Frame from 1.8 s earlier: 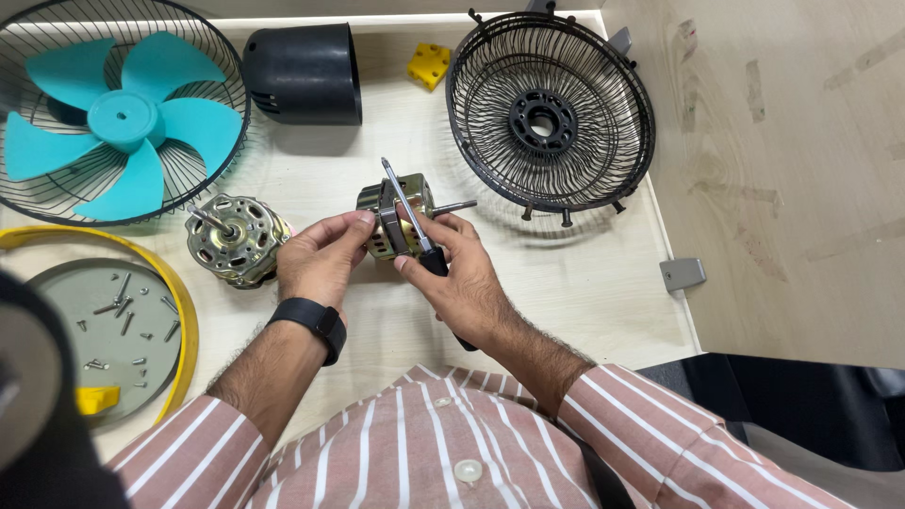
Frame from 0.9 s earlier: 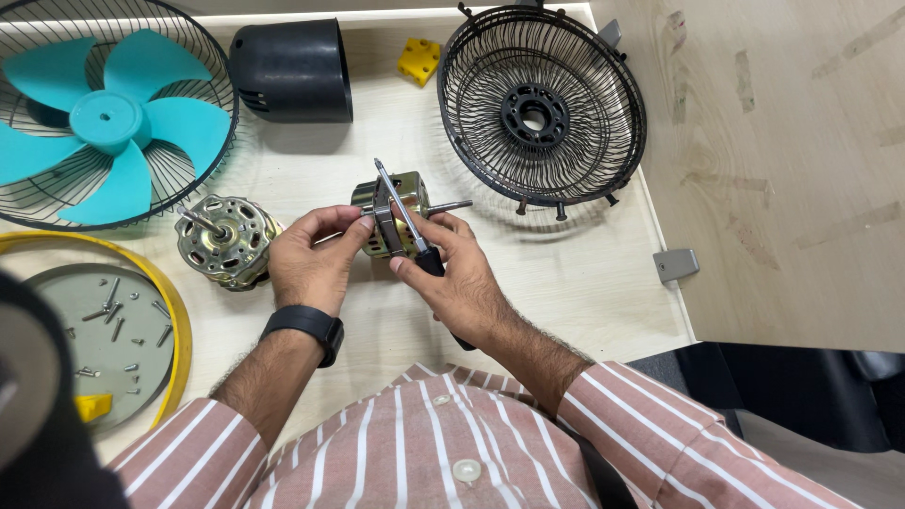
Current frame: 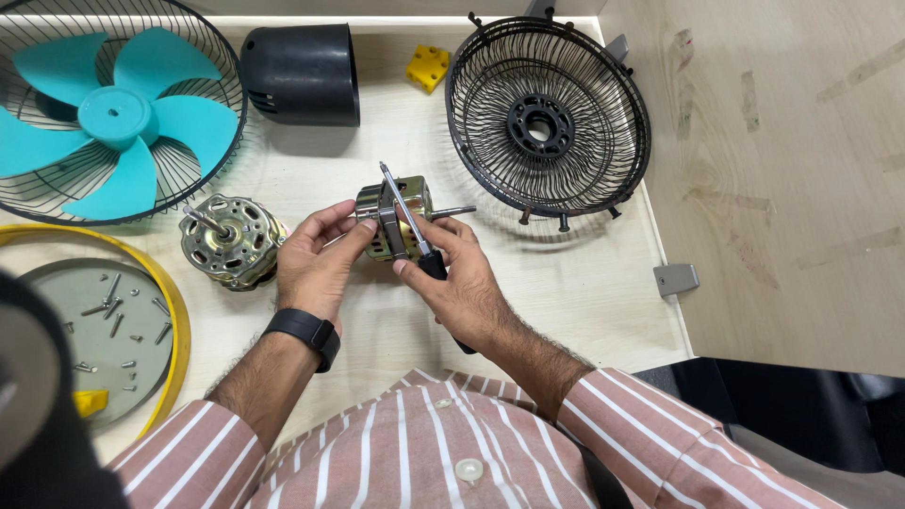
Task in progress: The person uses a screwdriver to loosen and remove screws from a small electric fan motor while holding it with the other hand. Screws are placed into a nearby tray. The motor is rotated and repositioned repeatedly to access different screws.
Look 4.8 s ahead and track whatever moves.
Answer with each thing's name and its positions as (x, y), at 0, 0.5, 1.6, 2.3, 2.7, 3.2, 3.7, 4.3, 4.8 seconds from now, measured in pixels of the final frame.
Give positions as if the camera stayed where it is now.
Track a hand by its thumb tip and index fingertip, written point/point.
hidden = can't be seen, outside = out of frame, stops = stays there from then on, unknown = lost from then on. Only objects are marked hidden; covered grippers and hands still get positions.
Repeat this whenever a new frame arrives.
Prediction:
small brass-coloured fan motor with grey band: (393, 218) (410, 214) (389, 227) (379, 231) (370, 236) (374, 233) (375, 229) (378, 234) (377, 255)
black-handled screwdriver: (427, 253) (449, 250) (439, 264) (431, 264) (422, 272) (425, 269) (426, 267) (432, 265) (422, 257)
left hand: (370, 225)/(354, 203) (382, 217)/(375, 190) (370, 218)/(351, 208) (357, 228)/(330, 209) (354, 246)/(328, 210) (363, 262)/(332, 201) (364, 242)/(337, 192) (365, 218)/(339, 201) (359, 220)/(357, 249)
right hand: (397, 268)/(407, 213) (414, 257)/(426, 204) (403, 268)/(407, 236) (397, 273)/(394, 238) (387, 287)/(383, 253) (392, 281)/(387, 250) (392, 277)/(387, 246) (399, 274)/(399, 234) (382, 270)/(392, 224)

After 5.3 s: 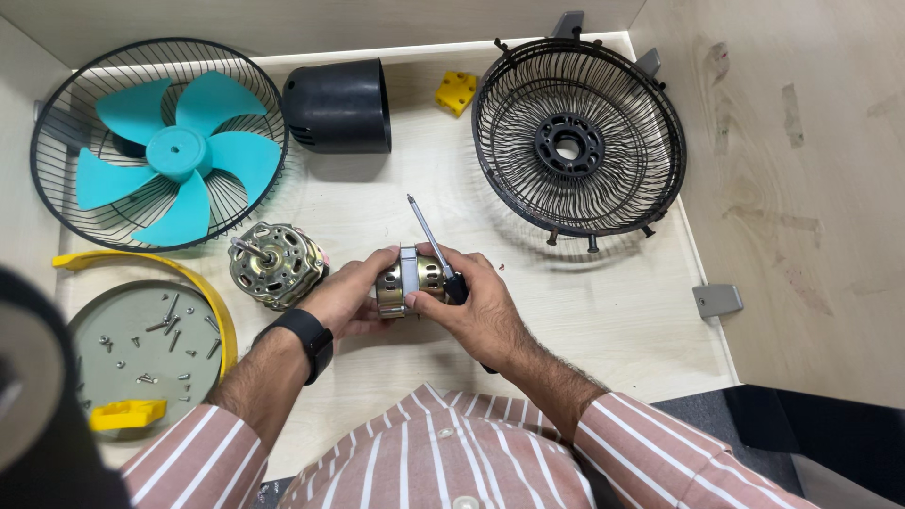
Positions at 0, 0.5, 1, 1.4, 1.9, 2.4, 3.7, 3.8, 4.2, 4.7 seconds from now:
left hand: (390, 243)/(393, 271) (391, 253)/(392, 276) (410, 289)/(388, 247) (404, 289)/(381, 237) (410, 290)/(394, 246) (404, 288)/(392, 250) (407, 288)/(397, 255) (405, 292)/(394, 260) stops

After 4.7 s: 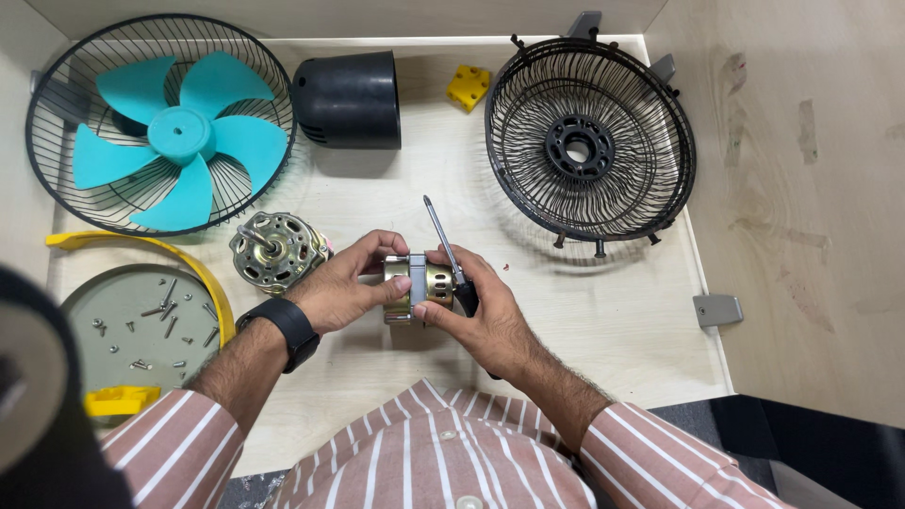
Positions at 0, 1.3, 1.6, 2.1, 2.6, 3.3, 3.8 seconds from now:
left hand: (407, 282)/(404, 257) (410, 282)/(410, 261) (417, 281)/(415, 272) (413, 285)/(403, 255) (413, 280)/(410, 256) stops

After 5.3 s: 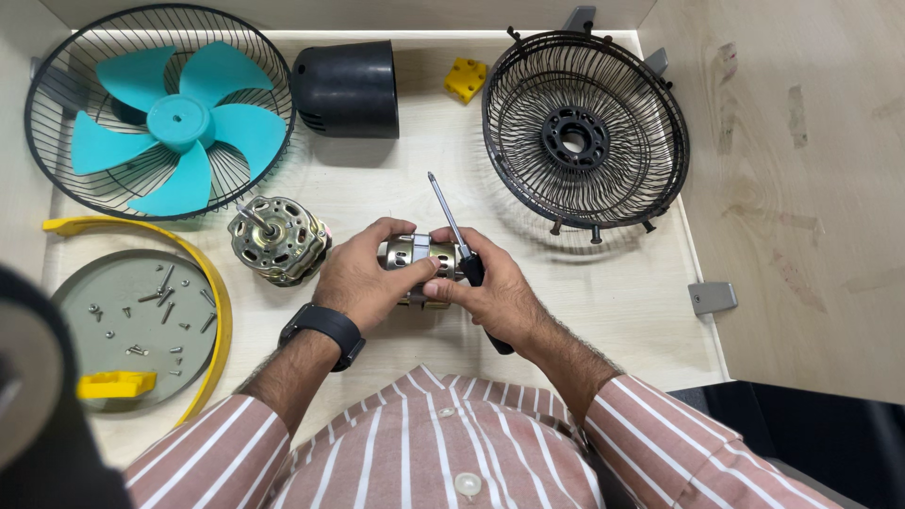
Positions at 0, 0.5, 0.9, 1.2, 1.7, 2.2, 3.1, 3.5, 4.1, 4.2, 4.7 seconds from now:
small brass-coloured fan motor with grey band: (419, 269) (405, 263) (412, 267) (412, 262) (380, 228) (381, 226) (384, 227) stops
black-handled screwdriver: (468, 259) (460, 262) (467, 261) (469, 258) (453, 229) (478, 227) (473, 232) (473, 233) (478, 228) stops
left hand: (435, 268)/(408, 234) (409, 253)/(399, 218) (427, 264)/(405, 233) (444, 292)/(402, 226) (402, 240)/(363, 185) (402, 242)/(367, 187) (404, 244)/(371, 187) (404, 244)/(371, 187) (407, 245)/(376, 191) stops
right hand: (422, 282)/(434, 242) (429, 278)/(426, 240) (439, 276)/(432, 243) (437, 268)/(434, 237) (464, 251)/(451, 220) (484, 245)/(474, 214) (476, 249)/(470, 218) (474, 251)/(469, 216) (479, 250)/(487, 218) (483, 250)/(493, 221) (488, 252)/(501, 229)

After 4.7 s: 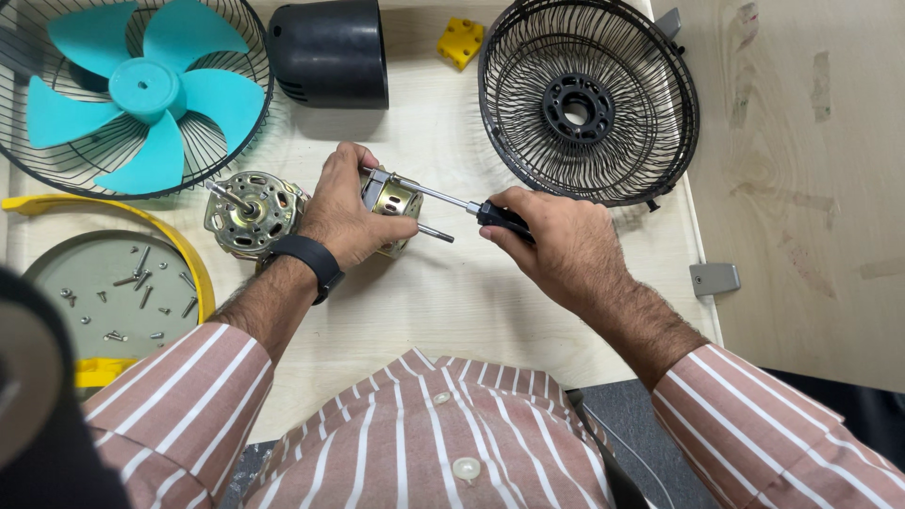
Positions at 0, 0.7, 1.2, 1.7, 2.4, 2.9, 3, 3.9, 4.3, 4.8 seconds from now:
black-handled screwdriver: (482, 211) (485, 216) (483, 216) (486, 219) (489, 207) (482, 229) (484, 231) (483, 237) (482, 234) (491, 223)
left hand: (410, 231)/(373, 167) (408, 235)/(379, 170) (405, 235)/(378, 165) (406, 237)/(379, 167) (409, 239)/(379, 170) (404, 239)/(383, 169) (405, 243)/(384, 172) (403, 245)/(379, 174) (403, 247)/(381, 178) (418, 253)/(383, 182)
right hand: (489, 234)/(502, 211) (500, 235)/(507, 215) (483, 234)/(501, 222) (502, 238)/(517, 223) (492, 213)/(503, 216) (497, 222)/(478, 253) (507, 224)/(484, 251) (497, 246)/(504, 264) (490, 252)/(504, 249) (489, 226)/(507, 227)

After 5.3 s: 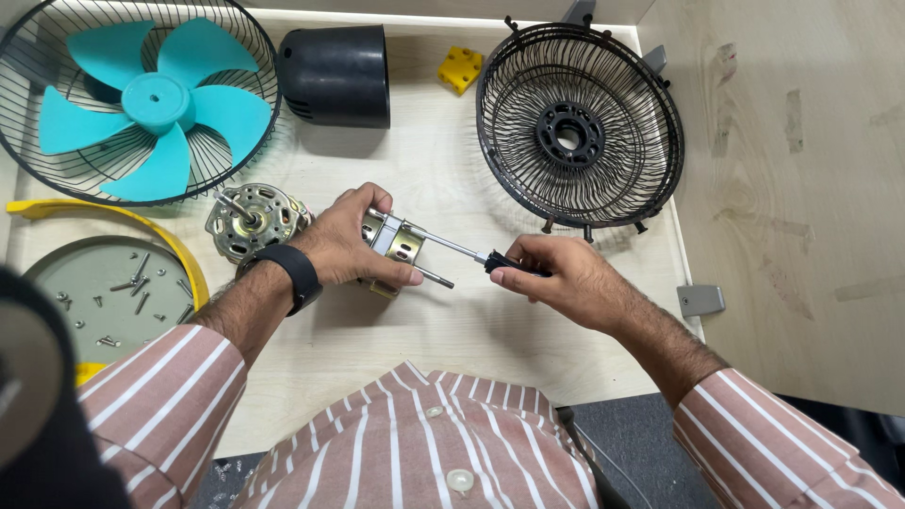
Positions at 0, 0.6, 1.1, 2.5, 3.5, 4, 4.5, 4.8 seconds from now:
left hand: (418, 281)/(390, 220) (421, 279)/(393, 223) (422, 278)/(397, 225) (419, 275)/(393, 225) (418, 261)/(387, 216) (418, 268)/(388, 220) stops
right hand: (498, 273)/(514, 284) (504, 266)/(513, 275) (509, 257)/(517, 267) (511, 261)/(527, 260) (500, 270)/(518, 267) (510, 273)/(520, 264) (494, 284)/(511, 288) (506, 258)/(521, 285)

